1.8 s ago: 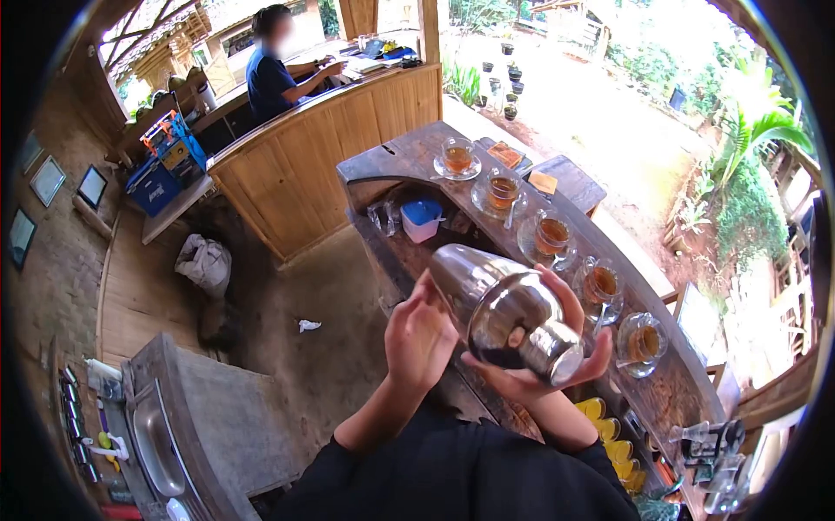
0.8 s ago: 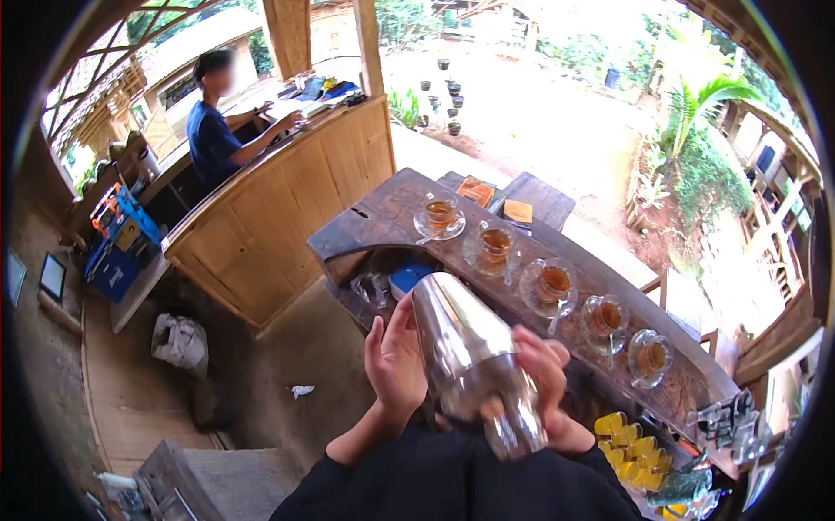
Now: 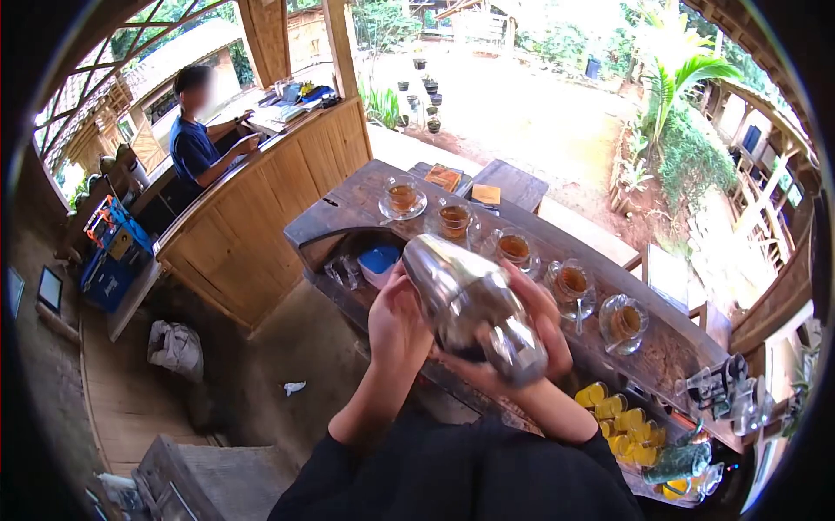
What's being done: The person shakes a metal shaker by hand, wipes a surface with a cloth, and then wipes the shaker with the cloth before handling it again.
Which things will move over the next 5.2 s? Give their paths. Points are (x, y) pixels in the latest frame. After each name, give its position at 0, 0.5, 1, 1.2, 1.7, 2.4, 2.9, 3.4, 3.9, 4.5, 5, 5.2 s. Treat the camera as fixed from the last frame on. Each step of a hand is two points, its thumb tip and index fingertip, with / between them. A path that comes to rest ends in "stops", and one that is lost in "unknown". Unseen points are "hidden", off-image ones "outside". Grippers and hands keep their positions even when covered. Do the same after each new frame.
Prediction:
stainless steel cocktail shaker: (470, 305) (513, 387) (561, 408) (590, 424) (599, 397) (605, 427) (585, 407) (569, 387) (555, 386) (543, 375) (577, 409) (566, 400)
left hand: (412, 284)/(428, 255) (455, 371)/(467, 334) (460, 389)/(475, 348) (475, 407)/(497, 357) (497, 415)/(512, 350) (491, 438)/(529, 367) (436, 409)/(482, 348) (437, 386)/(468, 337) (458, 366)/(482, 322) (459, 345)/(483, 317) (473, 374)/(485, 331) (470, 377)/(487, 338)
right hand: (461, 358)/(537, 333) (521, 435)/(582, 405) (563, 452)/(612, 385) (567, 448)/(621, 373) (587, 460)/(661, 379) (597, 420)/(650, 425) (576, 425)/(660, 389) (566, 440)/(652, 377) (589, 444)/(635, 378) (563, 411)/(616, 360) (568, 455)/(633, 410) (571, 450)/(642, 414)

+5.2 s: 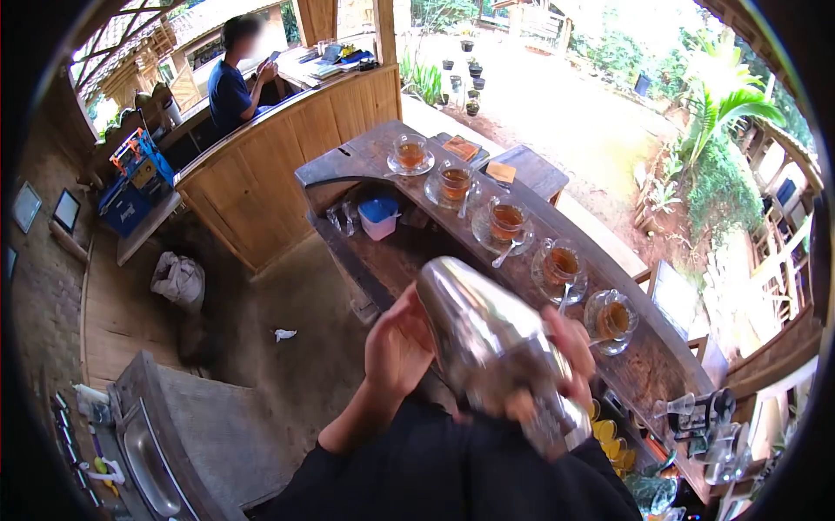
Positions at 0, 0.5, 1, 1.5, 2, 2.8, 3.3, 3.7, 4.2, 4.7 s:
stainless steel cocktail shaker: (496, 348) (481, 311) (513, 318) (529, 326) (544, 321) (511, 304) (493, 327) (486, 325) (487, 312) (519, 336)
left hand: (406, 303)/(436, 272) (383, 296)/(428, 263) (405, 282)/(443, 253) (399, 280)/(446, 237) (411, 268)/(466, 238) (405, 271)/(448, 244) (394, 280)/(438, 263) (377, 288)/(425, 262) (390, 274)/(434, 251) (405, 285)/(452, 263)
right hand: (482, 404)/(577, 381) (455, 358)/(542, 309) (481, 356)/(562, 292) (576, 364)/(584, 304) (498, 360)/(607, 298) (507, 353)/(592, 270) (468, 375)/(534, 295) (459, 376)/(539, 291) (449, 373)/(576, 324) (490, 379)/(563, 310)

